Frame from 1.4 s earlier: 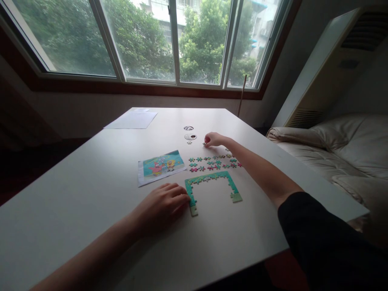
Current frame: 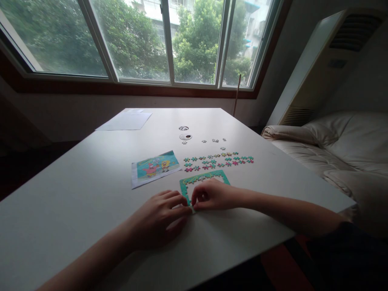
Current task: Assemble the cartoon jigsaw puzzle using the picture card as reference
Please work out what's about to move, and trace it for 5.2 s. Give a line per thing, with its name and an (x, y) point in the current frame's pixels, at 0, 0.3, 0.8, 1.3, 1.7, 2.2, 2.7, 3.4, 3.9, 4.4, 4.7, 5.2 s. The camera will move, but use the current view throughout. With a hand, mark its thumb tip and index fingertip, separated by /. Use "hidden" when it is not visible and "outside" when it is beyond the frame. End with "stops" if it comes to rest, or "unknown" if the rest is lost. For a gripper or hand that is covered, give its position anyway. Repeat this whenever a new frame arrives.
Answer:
jigsaw piece with purple and yellow marks: (224, 140) (224, 140) (224, 140) (225, 141) (225, 142) (225, 142) (211, 152) (196, 202) (197, 204) stops
left hand: (185, 218)/(195, 216) (184, 216)/(194, 217) (184, 219)/(196, 215) (185, 220)/(197, 216) (185, 220)/(196, 216) (186, 219)/(196, 216) (185, 220)/(196, 216) (186, 220)/(197, 214) (185, 220)/(196, 215) (187, 219)/(196, 216) (191, 228)/(200, 223) (192, 228)/(199, 227)
right hand: (196, 209)/(193, 207) (197, 209)/(193, 208) (197, 204)/(194, 203) (224, 144)/(218, 141) (223, 144)/(218, 139) (227, 145)/(223, 144) (213, 155)/(210, 153) (200, 204)/(195, 200) (200, 206)/(195, 201) (224, 180)/(221, 171) (229, 192)/(219, 173) (225, 192)/(216, 173)

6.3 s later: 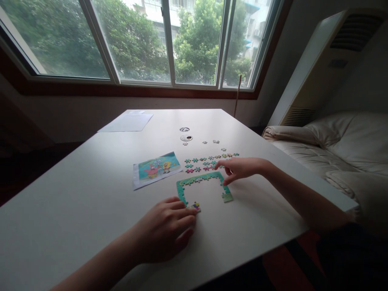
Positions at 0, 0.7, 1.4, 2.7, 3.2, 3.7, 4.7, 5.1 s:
yellow and green jigsaw piece: (186, 144) (184, 145) (194, 169) (203, 205) (204, 204) (203, 206) (202, 198) (203, 199)
left hand: (193, 229)/(196, 230) (187, 234)/(194, 230) (188, 233)/(195, 229) (195, 230)/(200, 227) (200, 234)/(208, 226) (192, 237)/(204, 222) (194, 236)/(204, 224) (195, 235)/(204, 223)
right hand: (223, 185)/(215, 171) (184, 149)/(185, 144) (195, 171)/(194, 171) (211, 190)/(212, 189) (228, 204)/(217, 182) (206, 213)/(202, 202) (205, 201)/(202, 200) (205, 201)/(204, 198)

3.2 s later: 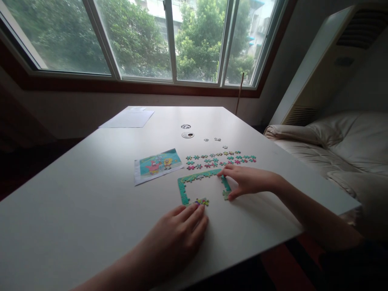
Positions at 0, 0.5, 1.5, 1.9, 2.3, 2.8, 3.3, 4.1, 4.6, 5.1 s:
left hand: (201, 230)/(209, 222) (193, 233)/(206, 219) (196, 232)/(205, 221) (196, 231)/(205, 219) (196, 231)/(206, 218) (196, 231)/(206, 218) (197, 232)/(207, 218) (196, 232)/(205, 220) (197, 236)/(210, 223) (198, 236)/(210, 223)
right hand: (229, 201)/(219, 180) (207, 210)/(203, 199) (207, 198)/(203, 197) (207, 197)/(206, 195) (207, 198)/(201, 197) (204, 204)/(205, 203) (203, 202)/(204, 202) (232, 195)/(221, 173) (226, 199)/(216, 177) (226, 194)/(216, 176)

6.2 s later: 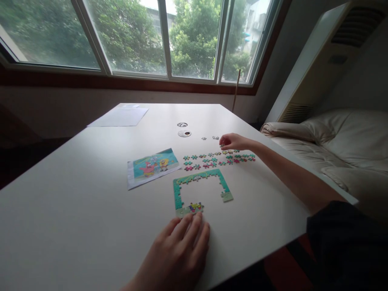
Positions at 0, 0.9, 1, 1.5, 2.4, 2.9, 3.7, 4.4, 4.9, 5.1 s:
green jigsaw piece: (221, 147) (216, 197) (216, 197) (219, 200) stops
left hand: (201, 241)/(210, 227) (221, 246)/(224, 228) (223, 246)/(225, 226) (224, 250)/(226, 226) (225, 249)/(227, 227) (226, 250)/(227, 225) (201, 229)/(205, 215) (191, 226)/(198, 215) stops
right hand: (221, 151)/(220, 147) (220, 198)/(216, 197) (219, 198)/(215, 197) (223, 202)/(222, 197) (222, 199)/(221, 196) (222, 198)/(221, 196) (222, 188)/(220, 188) (215, 136)/(213, 135) (214, 144)/(214, 141) (214, 144)/(214, 141)

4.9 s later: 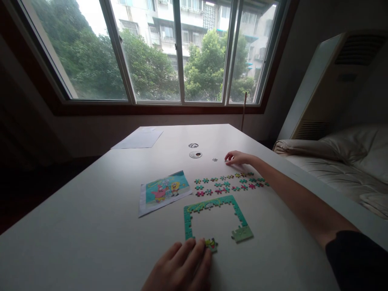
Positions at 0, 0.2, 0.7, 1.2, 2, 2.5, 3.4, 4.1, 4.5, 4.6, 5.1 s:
green patterned jigsaw piece: (227, 161) (228, 162) (224, 161) (223, 162) (219, 249) (218, 244) (217, 245) (218, 242) stops
green jigsaw piece with dark spot: (215, 159) (215, 159) (215, 159) (215, 159) (215, 159) (215, 159) (215, 159) (216, 161) (215, 163) (213, 171) (225, 241)
left hand: (206, 270)/(211, 253) (207, 270)/(212, 252) (205, 270)/(213, 254) (205, 265)/(211, 253) (205, 270)/(213, 253) (202, 270)/(216, 255) (204, 271)/(215, 254) (204, 271)/(215, 255) (204, 272)/(216, 253) (204, 273)/(217, 251) (209, 278)/(222, 248)
right hand: (226, 165)/(226, 161) (226, 165)/(226, 162) (226, 166)/(225, 162) (224, 165)/(223, 161) (223, 247)/(222, 244) (219, 240)/(218, 237) (217, 239)/(217, 237) (215, 162)/(216, 159) (215, 165)/(216, 162) (214, 173)/(215, 171) (228, 240)/(225, 239)

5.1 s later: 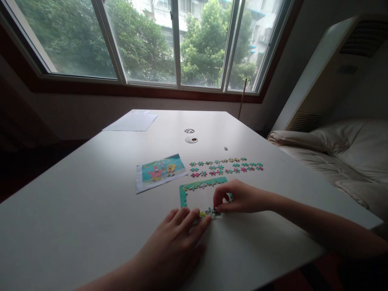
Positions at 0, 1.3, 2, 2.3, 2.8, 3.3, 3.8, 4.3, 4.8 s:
dark green jigsaw piece: (226, 149) (225, 149) (225, 177) (225, 207) stops
left hand: (200, 241)/(212, 219) (195, 242)/(211, 220) (209, 248)/(220, 232) (217, 246)/(225, 229) (216, 246)/(223, 230) (216, 248)/(225, 230) (221, 255)/(229, 233) stops
right hand: (219, 212)/(216, 211) (227, 149)/(226, 146) (226, 178)/(227, 175) (225, 209)/(225, 205) (221, 212)/(221, 208) (230, 213)/(227, 206) (229, 213)/(225, 207) (230, 212)/(221, 211) (229, 212)/(220, 210)

